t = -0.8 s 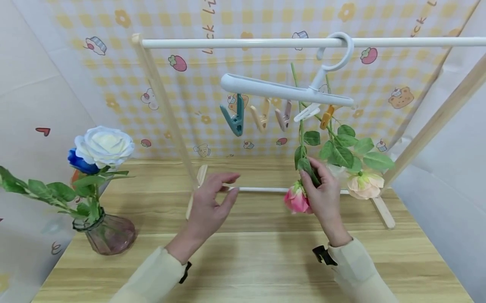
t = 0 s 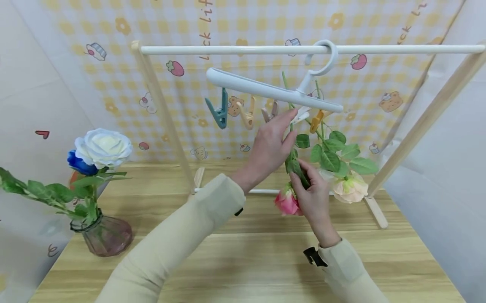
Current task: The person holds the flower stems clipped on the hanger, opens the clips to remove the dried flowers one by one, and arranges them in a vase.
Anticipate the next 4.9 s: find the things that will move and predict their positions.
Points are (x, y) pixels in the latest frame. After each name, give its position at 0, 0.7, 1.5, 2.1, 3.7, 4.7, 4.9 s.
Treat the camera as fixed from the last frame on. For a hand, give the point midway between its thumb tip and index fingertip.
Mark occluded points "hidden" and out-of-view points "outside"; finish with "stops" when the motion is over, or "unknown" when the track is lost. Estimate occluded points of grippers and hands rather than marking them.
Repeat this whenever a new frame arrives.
pink rose: (288, 200) (279, 205) (274, 207) (278, 210) (303, 215) (266, 194) (255, 186)
peach rose: (349, 187) (349, 187) (349, 187) (349, 187) (349, 187) (319, 189) (316, 190)
pale blue clip hanger: (278, 93) (268, 90) (271, 92) (272, 90) (263, 93) stops
left hand: (296, 118) (293, 118) (293, 120) (292, 122) (228, 206) (198, 215) (190, 215)
right hand: (291, 167) (280, 171) (276, 173) (277, 180) (341, 166) (325, 165) (325, 168)

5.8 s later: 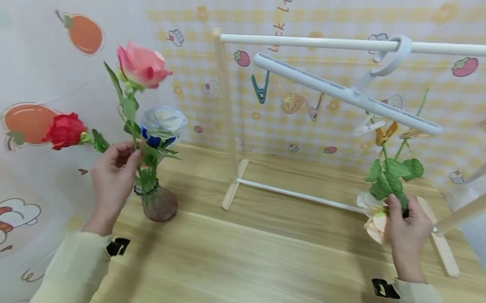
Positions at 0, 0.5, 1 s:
pink rose: (141, 69) (83, 33) (124, 78)
left hand: (132, 149) (112, 119) (128, 146)

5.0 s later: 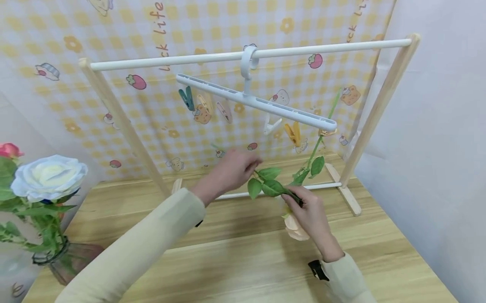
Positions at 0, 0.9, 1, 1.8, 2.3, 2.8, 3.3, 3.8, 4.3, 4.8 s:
peach rose: (295, 226) (269, 201) (262, 189) (209, 164) (108, 122) outside outside outside outside outside
white rose: (283, 190) (297, 188) (284, 179) (276, 191) (266, 198) stops
left hand: (258, 164) (194, 213) (187, 211) (141, 214) (54, 208) outside (9, 225) (23, 235) (18, 235) (25, 235)
right hand: (280, 195) (312, 159) (301, 158) (291, 168) (288, 172) (290, 174) (288, 172) stops

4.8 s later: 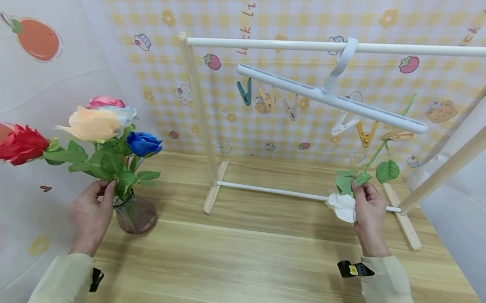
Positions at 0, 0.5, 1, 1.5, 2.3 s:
peach rose: (93, 125) (97, 135) (88, 128) (76, 128) (111, 132)

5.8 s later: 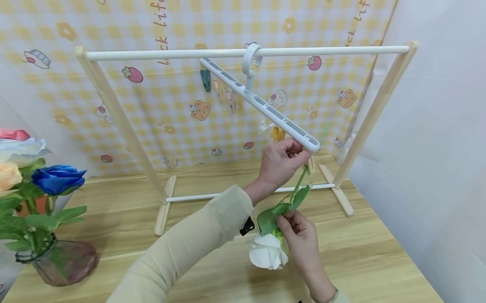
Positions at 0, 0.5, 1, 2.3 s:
white rose: (268, 250) (273, 244) (282, 258) hidden
pale blue clip hanger: (255, 101) (256, 102) (248, 100) (274, 104)

